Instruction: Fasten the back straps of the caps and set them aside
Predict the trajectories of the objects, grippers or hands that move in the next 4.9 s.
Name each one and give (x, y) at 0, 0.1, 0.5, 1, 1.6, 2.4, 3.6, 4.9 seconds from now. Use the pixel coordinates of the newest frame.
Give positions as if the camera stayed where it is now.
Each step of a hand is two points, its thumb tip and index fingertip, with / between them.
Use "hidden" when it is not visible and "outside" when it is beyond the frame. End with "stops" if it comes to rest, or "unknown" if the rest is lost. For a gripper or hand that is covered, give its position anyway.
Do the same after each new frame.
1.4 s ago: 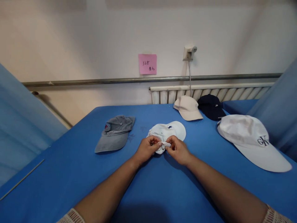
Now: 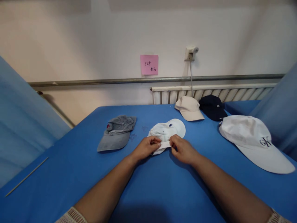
pale blue-white cap with small dark logo: (166, 133) (166, 133) (166, 132) (168, 133) (168, 131) (166, 131) (172, 140) (158, 144)
left hand: (162, 146)/(162, 144) (162, 148)/(162, 144) (163, 149)/(164, 146) (158, 147)/(160, 146) (155, 142)/(156, 142) (150, 134)/(147, 137) (157, 142)/(158, 139) (145, 131)/(145, 129)
right hand: (175, 148)/(171, 147) (173, 148)/(170, 145) (167, 150)/(169, 146) (175, 143)/(174, 142) (178, 138)/(179, 134) (177, 146)/(173, 141) unknown

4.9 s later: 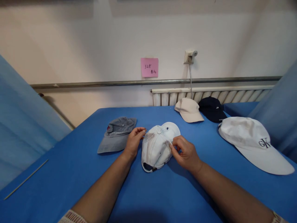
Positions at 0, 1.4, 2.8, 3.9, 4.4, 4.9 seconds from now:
pale blue-white cap with small dark logo: (159, 146) (157, 151) (159, 157) (159, 154) (159, 156) (162, 153)
left hand: (146, 132)/(145, 130) (153, 137)/(153, 133) (156, 142)/(159, 137) (157, 138)/(158, 137) (156, 139)/(158, 138) (152, 137)/(154, 135)
right hand: (173, 146)/(174, 149) (170, 148)/(168, 146) (173, 148)/(173, 150) (173, 143)/(171, 139) (173, 146)/(171, 144) (182, 136)/(181, 139)

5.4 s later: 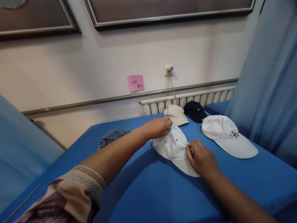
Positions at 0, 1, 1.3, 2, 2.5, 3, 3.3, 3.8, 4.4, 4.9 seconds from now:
pale blue-white cap with small dark logo: (174, 147) (197, 138) (196, 136) (196, 142) stops
gray cap with white lettering: (112, 138) (112, 138) (112, 138) (106, 148) (113, 145) (143, 147) (139, 146) (139, 142) (141, 142) (139, 145)
left hand: (167, 129)/(170, 129) (193, 119)/(195, 120) (181, 129)/(185, 127) (120, 145)/(119, 142) (126, 148)/(127, 145) (129, 148)/(134, 144) (136, 148)/(140, 145) (138, 146)/(139, 143) (143, 150)/(147, 145) (146, 157)/(151, 143)
right hand: (189, 148)/(189, 151) (206, 139)/(208, 141) (200, 147)/(201, 149) (151, 156)/(151, 158) (153, 152)/(153, 152) (167, 139)/(168, 135) (157, 146)/(156, 141) (160, 139)/(162, 144) (159, 139)/(161, 145) (156, 142)/(160, 149)

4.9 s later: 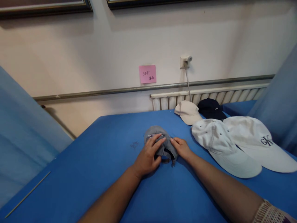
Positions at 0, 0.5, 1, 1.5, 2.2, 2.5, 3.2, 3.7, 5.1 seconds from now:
left hand: (159, 155)/(166, 140) (153, 139)/(157, 142) (146, 136)/(150, 138) (151, 144)/(152, 136) (164, 151)/(165, 146) (164, 150)/(162, 146) (164, 150)/(162, 146) (162, 148)/(161, 145) (161, 147)/(161, 149)
right hand: (170, 139)/(173, 147) (170, 139)/(172, 144) (166, 151)/(168, 156) (167, 155)/(164, 150) (165, 150)/(165, 146) (165, 151)/(166, 148) (163, 153)/(164, 148) (164, 151)/(164, 147) (166, 150)/(165, 146)

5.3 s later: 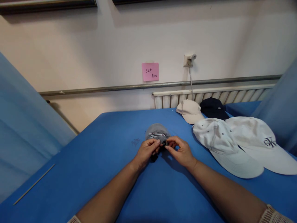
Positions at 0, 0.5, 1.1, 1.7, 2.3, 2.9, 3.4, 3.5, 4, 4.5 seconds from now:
left hand: (161, 142)/(161, 147) (161, 145)/(159, 151) (161, 146)/(159, 151) (162, 147)/(160, 152) (162, 146)/(160, 152) (162, 149)/(160, 153) (165, 149)/(163, 155) (165, 149)/(164, 154) (166, 152)/(166, 145) (167, 152)/(167, 146)

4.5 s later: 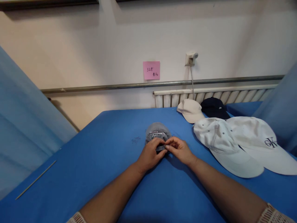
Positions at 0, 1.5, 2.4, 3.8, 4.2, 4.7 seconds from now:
left hand: (167, 150)/(167, 144) (165, 149)/(166, 146) (163, 145)/(162, 142) (163, 144)/(161, 144) (163, 144)/(160, 146) (162, 141)/(161, 141)
right hand: (166, 147)/(166, 145) (171, 141)/(171, 141) (165, 146)/(165, 144) stops

